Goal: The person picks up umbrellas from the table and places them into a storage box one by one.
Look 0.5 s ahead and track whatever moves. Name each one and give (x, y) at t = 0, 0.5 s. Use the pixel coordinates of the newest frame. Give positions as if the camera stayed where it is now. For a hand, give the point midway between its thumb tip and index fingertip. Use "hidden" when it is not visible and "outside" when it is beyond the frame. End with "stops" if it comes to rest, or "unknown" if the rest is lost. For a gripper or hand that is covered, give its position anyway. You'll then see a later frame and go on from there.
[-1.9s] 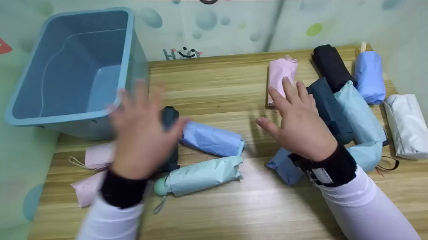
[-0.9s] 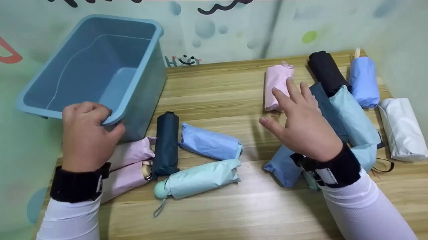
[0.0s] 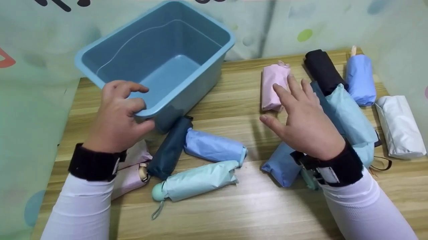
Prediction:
blue plastic storage box: (159, 65) (201, 65)
left hand: (141, 116) (165, 111)

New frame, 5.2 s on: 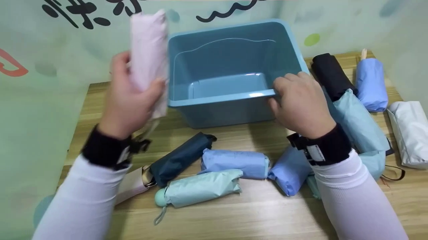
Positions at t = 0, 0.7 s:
pink folded umbrella with white strap: (149, 61) (194, 54)
left hand: (151, 62) (191, 50)

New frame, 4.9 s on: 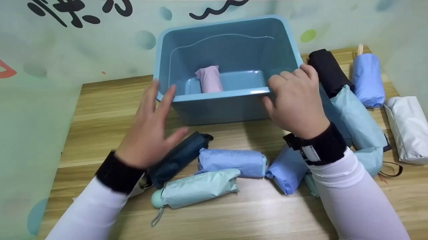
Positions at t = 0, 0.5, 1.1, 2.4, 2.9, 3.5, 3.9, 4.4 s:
dark teal folded umbrella: (179, 158) (179, 157) (179, 157) (181, 152) (184, 146) (183, 112) (190, 84) (194, 65)
left hand: (180, 102) (169, 154) (166, 161) (164, 159) (167, 153) (171, 128) (179, 105) (183, 88)

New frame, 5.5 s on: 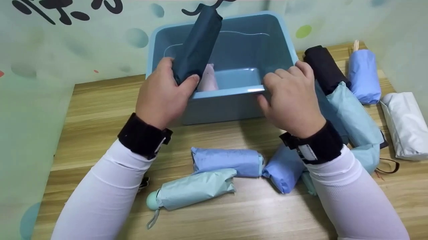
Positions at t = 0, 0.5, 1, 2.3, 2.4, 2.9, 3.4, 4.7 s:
dark teal folded umbrella: (197, 47) (201, 56) (201, 59) (204, 74) (205, 74) (212, 79) (252, 82) (252, 82)
left hand: (186, 64) (188, 68) (189, 72) (193, 76) (194, 75) (193, 77) (195, 80) (140, 142)

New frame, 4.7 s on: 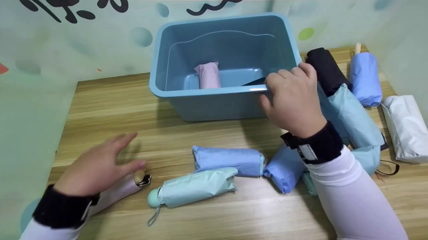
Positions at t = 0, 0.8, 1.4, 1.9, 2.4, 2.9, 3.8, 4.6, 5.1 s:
pink folded umbrella with wooden handle: (115, 191) (122, 183) (127, 175) (128, 171) (128, 167) (130, 164) (133, 145) (182, 83) (199, 54)
left hand: (143, 140) (140, 170) (139, 164) (134, 161) (134, 157) (133, 157) (139, 132) (184, 48) (187, 10)

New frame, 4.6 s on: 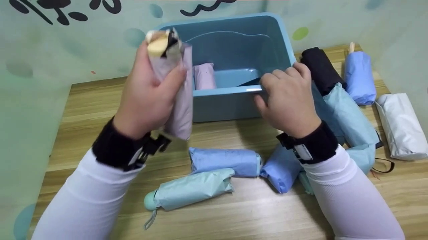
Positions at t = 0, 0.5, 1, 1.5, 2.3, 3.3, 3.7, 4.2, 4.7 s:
pink folded umbrella with wooden handle: (174, 83) (191, 53) (196, 49) (206, 45) (219, 59) (230, 75) (232, 79) (231, 71) (228, 77)
left hand: (176, 48) (179, 10) (190, 14) (204, 37) (216, 48) (224, 67) (225, 69) (230, 82) (238, 76)

